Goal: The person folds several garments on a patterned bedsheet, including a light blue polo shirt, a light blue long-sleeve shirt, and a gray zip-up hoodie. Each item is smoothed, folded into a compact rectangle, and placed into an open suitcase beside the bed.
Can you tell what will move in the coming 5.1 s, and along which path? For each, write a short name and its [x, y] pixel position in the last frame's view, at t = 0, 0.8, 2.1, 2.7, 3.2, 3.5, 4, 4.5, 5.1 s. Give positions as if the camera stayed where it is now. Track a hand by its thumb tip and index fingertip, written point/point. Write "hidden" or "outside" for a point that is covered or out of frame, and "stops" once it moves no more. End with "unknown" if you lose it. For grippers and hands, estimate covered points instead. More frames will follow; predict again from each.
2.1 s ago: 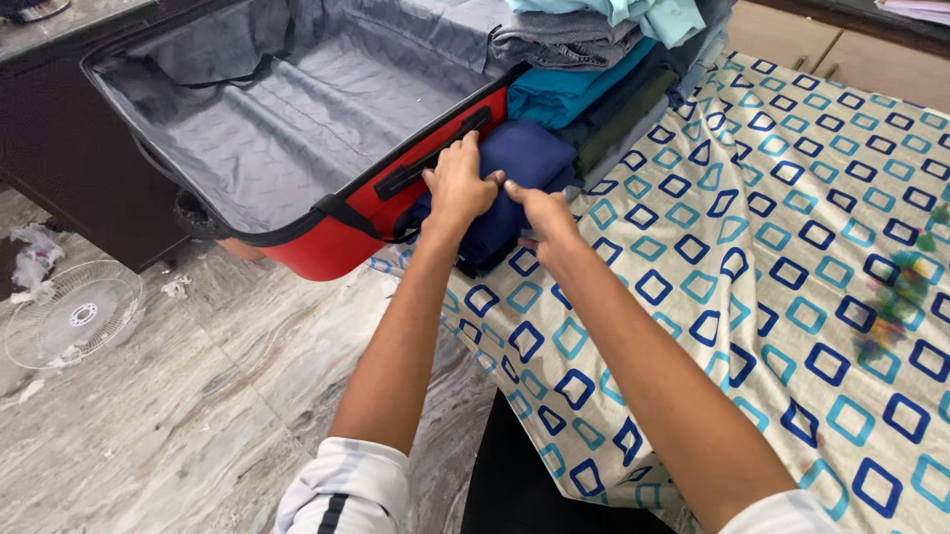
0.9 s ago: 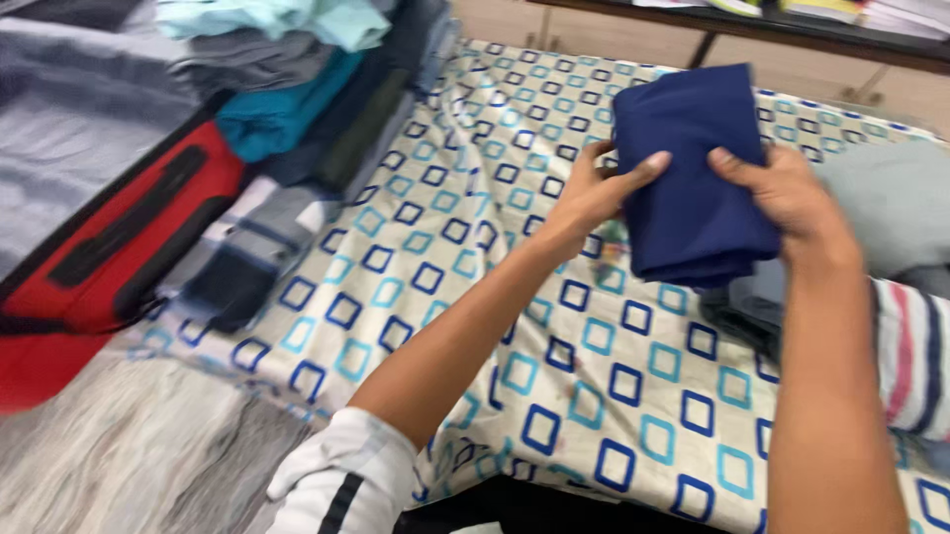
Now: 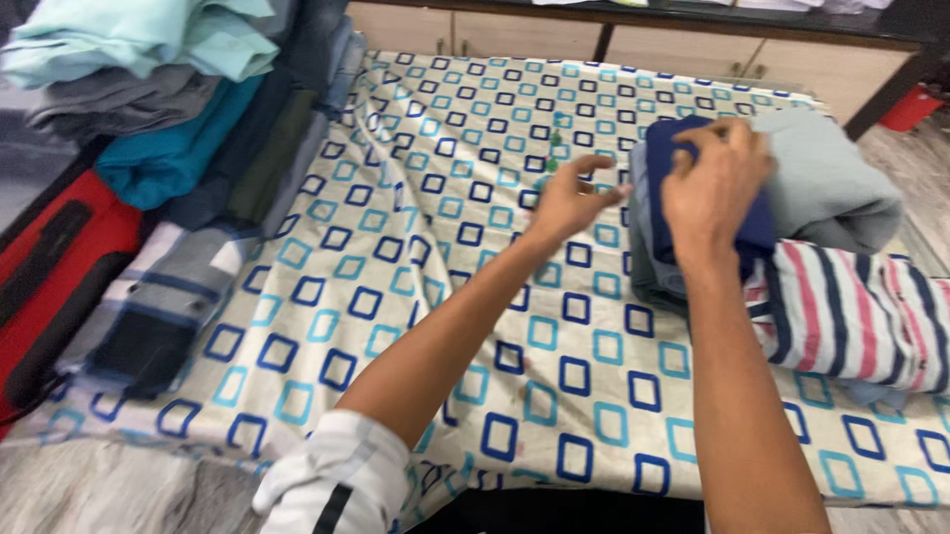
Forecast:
blue and white plaid shirt: [160, 309] [204, 272] [663, 108] [783, 165] hidden hidden hidden hidden hidden
folded mint buttoned shirt: [141, 36] [141, 36] [141, 36] [141, 36] [141, 36] [141, 36] [195, 0] [208, 15] [357, 27]
left hand: [623, 194]/[603, 166] [195, 281]/[156, 280] [652, 119]/[619, 98] [772, 189]/[730, 134] [312, 39]/[251, 4] outside [170, 30]/[88, 19] outside/[115, 39] [293, 18]/[283, 34]
right hand: [675, 165]/[674, 147] [237, 272]/[248, 282] [705, 105]/[729, 33] [836, 174]/[841, 153] [474, 85]/[475, 79] [278, 10]/[292, 29] [215, 3]/[233, 5] [257, 31]/outside [418, 24]/outside

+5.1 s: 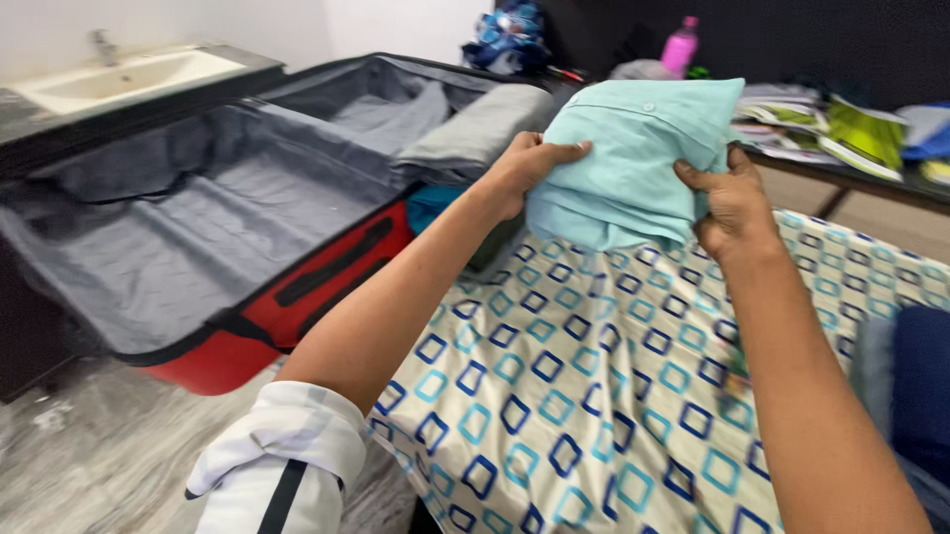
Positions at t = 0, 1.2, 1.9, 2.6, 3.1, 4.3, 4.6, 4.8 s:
folded mint buttoned shirt: [635, 163] outside hidden hidden outside stops
folded gray garment: [475, 131] [475, 131] [475, 131] [483, 130] [657, 206] [771, 335] stops
rolled teal garment: [436, 206] [436, 206] [436, 206] [436, 206] [436, 206] [436, 206] [473, 164] [474, 161]
left hand: [587, 145]/[559, 148] outside/[940, 329] [439, 115]/[417, 118] [451, 135]/[423, 136] [641, 221]/[631, 223] [519, 160]/[514, 153] [446, 173]/[441, 171] [453, 178]/[452, 176]
right hand: [677, 169]/[698, 139] outside [601, 191]/[588, 197] [488, 154]/[494, 157] [700, 235]/[692, 226] [630, 278]/[637, 272] [500, 172]/[500, 191] [469, 161]/[485, 182]

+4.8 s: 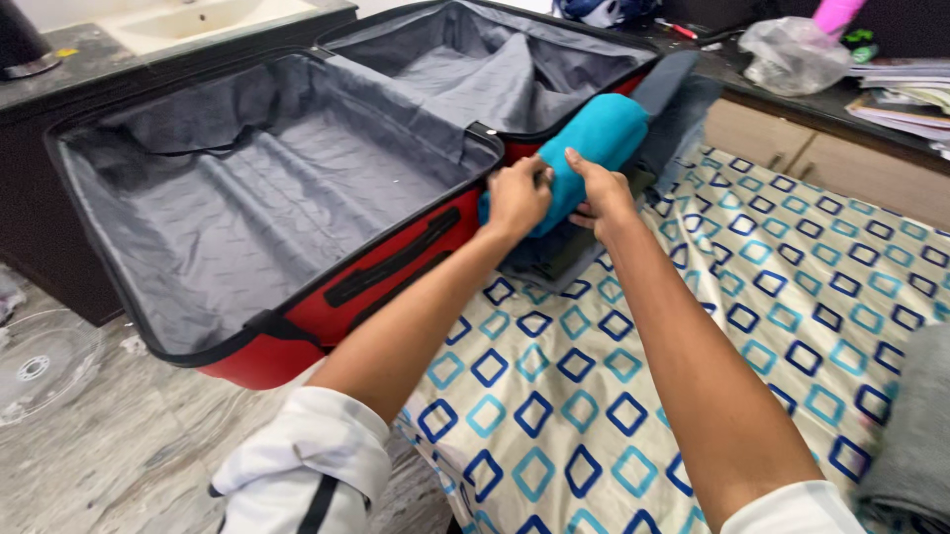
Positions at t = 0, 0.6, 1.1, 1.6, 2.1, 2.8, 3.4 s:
rolled teal garment: [579, 156] [629, 143] outside outside [903, 522] stops
folded dark slate blue trousers: [542, 249] [542, 249] [542, 249] [542, 249] [542, 249] [560, 182] [613, 230]
left hand: [550, 172]/[547, 169] [589, 174]/[542, 153] [793, 461]/[763, 352] [855, 522]/[821, 452] [566, 211]/[556, 203] [549, 221]/[500, 188] [585, 199]/[537, 199]
right hand: [572, 155]/[584, 176] [631, 173]/[651, 159] outside outside [731, 325]/[717, 306] [566, 187]/[581, 206] [634, 214]/[637, 198]

